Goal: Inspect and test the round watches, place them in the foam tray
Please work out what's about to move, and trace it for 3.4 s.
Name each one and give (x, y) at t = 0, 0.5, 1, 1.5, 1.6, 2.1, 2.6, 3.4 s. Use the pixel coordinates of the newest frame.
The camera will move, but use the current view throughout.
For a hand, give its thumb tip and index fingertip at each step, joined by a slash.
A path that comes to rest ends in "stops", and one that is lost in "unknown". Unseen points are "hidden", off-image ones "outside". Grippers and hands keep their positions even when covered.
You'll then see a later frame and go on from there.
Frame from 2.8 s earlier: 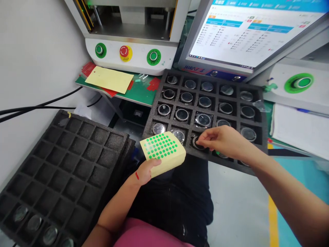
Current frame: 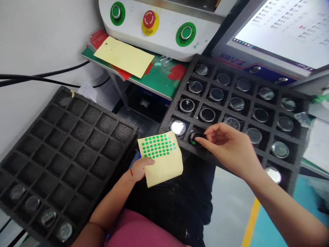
yellow sheet of green dot stickers: hidden (169, 159) (172, 163) (177, 168) (177, 167) (178, 167) (178, 166) (179, 165)
green dot sticker: hidden hidden (187, 136) (175, 130) (174, 131) (178, 130) (181, 132) (178, 132)
right hand: (197, 137)/(205, 140) (190, 164)/(186, 167) (187, 136)/(188, 141) (176, 130)/(176, 135) (175, 130)/(177, 135) (178, 130)/(179, 134) (183, 131)/(184, 135) (177, 128)/(175, 128)

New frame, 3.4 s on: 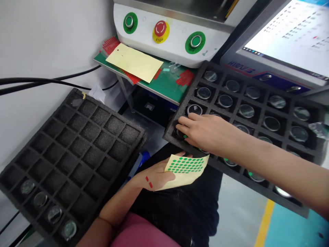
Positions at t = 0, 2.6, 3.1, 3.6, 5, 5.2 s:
yellow sheet of green dot stickers: (186, 169) (199, 184) (227, 164) (201, 166) (192, 161) (192, 159)
left hand: (176, 182)/(187, 153) (199, 195)/(168, 195) (203, 183)/(207, 190) (212, 189)/(206, 209) (206, 185)/(218, 184) (207, 181)/(212, 184)
right hand: (184, 133)/(182, 132) (198, 182)/(194, 162) (223, 178)/(220, 167) (226, 187)/(223, 189) (218, 187)/(217, 189) (214, 185)/(210, 185)

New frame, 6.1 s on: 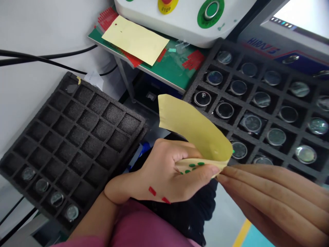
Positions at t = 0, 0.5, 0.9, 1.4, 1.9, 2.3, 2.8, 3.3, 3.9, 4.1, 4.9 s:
yellow sheet of green dot stickers: (203, 139) (200, 151) (168, 135) (179, 141) (185, 149) (186, 146) (185, 140) (191, 144) (199, 161) (201, 161) (199, 155)
green dot sticker: hidden (231, 159) (201, 98) (198, 96) stops
green dot sticker: hidden hidden hidden hidden hidden (206, 158) (234, 104) (220, 106) stops
green dot sticker: hidden hidden hidden hidden hidden hidden hidden hidden hidden (229, 171) (248, 119)
left hand: (221, 168)/(197, 186) (200, 152)/(192, 165) (160, 134)/(160, 133) (175, 139)/(177, 131) (199, 155)/(197, 156) (200, 155)/(195, 162) (184, 137)/(184, 132) (191, 140)/(191, 137) (210, 167)/(217, 163) (213, 169)/(220, 161) (209, 154)/(206, 146)
right hand: (238, 196)/(221, 178) (240, 156)/(232, 158) (202, 98)/(202, 103) (207, 99)/(209, 101) (211, 161)/(204, 160) (210, 162)/(208, 163) (237, 104)/(233, 112) (233, 104)/(235, 107) (238, 173)/(238, 176) (242, 176)/(238, 178) (253, 118)/(246, 122)

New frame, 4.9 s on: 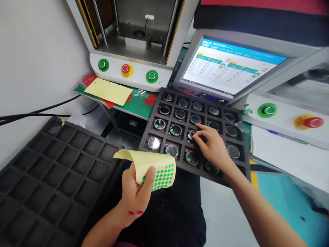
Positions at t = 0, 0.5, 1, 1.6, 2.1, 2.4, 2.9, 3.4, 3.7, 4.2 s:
yellow sheet of green dot stickers: (153, 168) (164, 175) (163, 184) (169, 180) (169, 176) (175, 187) (175, 186) (173, 176) (179, 180) (180, 181)
green dot sticker: hidden hidden (185, 184) (216, 143) (210, 142) stops
green dot sticker: hidden hidden hidden hidden hidden hidden (221, 167) (235, 153) stops
left hand: (156, 166)/(159, 161) (161, 167)/(161, 160) (171, 179)/(172, 177) (165, 170)/(165, 164) (163, 167)/(165, 160) (175, 179)/(181, 173) (171, 175)/(172, 168) (169, 167)/(170, 164) (176, 178)/(181, 167) (181, 193)/(185, 172)
right hand: (193, 136)/(193, 139) (191, 163)/(190, 161) (192, 189)/(188, 191) (218, 139)/(215, 145) (219, 143)/(223, 147) (197, 182)/(192, 179) (229, 164)/(224, 168) (231, 149)/(232, 154) (238, 151)/(245, 152) (214, 190)/(209, 190)

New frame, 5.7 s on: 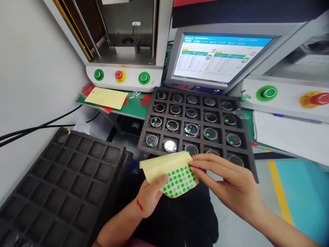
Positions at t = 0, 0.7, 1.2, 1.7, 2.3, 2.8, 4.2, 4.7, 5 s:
yellow sheet of green dot stickers: (171, 172) (169, 167) (156, 161) (157, 163) (160, 172) (159, 170) (159, 174) (165, 175) (164, 168)
green dot sticker: (189, 165) (202, 157) (224, 105) (223, 106) stops
green dot sticker: hidden hidden hidden hidden hidden (177, 164) (206, 120) stops
green dot sticker: hidden hidden hidden hidden hidden hidden hidden (177, 167) (208, 117)
left hand: (167, 173)/(176, 158) (159, 164)/(166, 156) (146, 160)/(146, 154) (146, 163)/(150, 157) (159, 177)/(168, 165) (159, 174)/(168, 166) (160, 174)/(169, 165) (162, 174)/(174, 168) (157, 168)/(167, 161)
right hand: (195, 165)/(188, 166) (203, 152)/(204, 155) (220, 105)/(222, 107) (210, 110)/(210, 112) (185, 165)/(179, 165) (181, 167)/(176, 167) (178, 170)/(174, 170) (184, 169)/(179, 172) (203, 115)/(208, 120)

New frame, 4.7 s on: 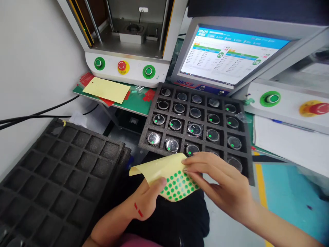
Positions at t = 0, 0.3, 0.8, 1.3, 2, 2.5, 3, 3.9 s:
yellow sheet of green dot stickers: (169, 176) (167, 167) (168, 168) (164, 169) (157, 173) (156, 172) (164, 168) (159, 168)
green dot sticker: (184, 168) (214, 118) (212, 102) (205, 106) stops
left hand: (166, 174)/(177, 168) (161, 167)/(169, 160) (161, 166)/(169, 160) (159, 167)/(172, 157) (162, 175)/(172, 163) (161, 174)/(170, 162) (156, 168)/(163, 157) (156, 166)/(165, 156)
right hand: (190, 170)/(186, 174) (209, 115)/(214, 120) (210, 97)/(210, 99) (184, 162)/(180, 159) (177, 171)/(174, 173) (178, 167)/(174, 171) (195, 114)/(197, 120) (174, 152)/(172, 152)

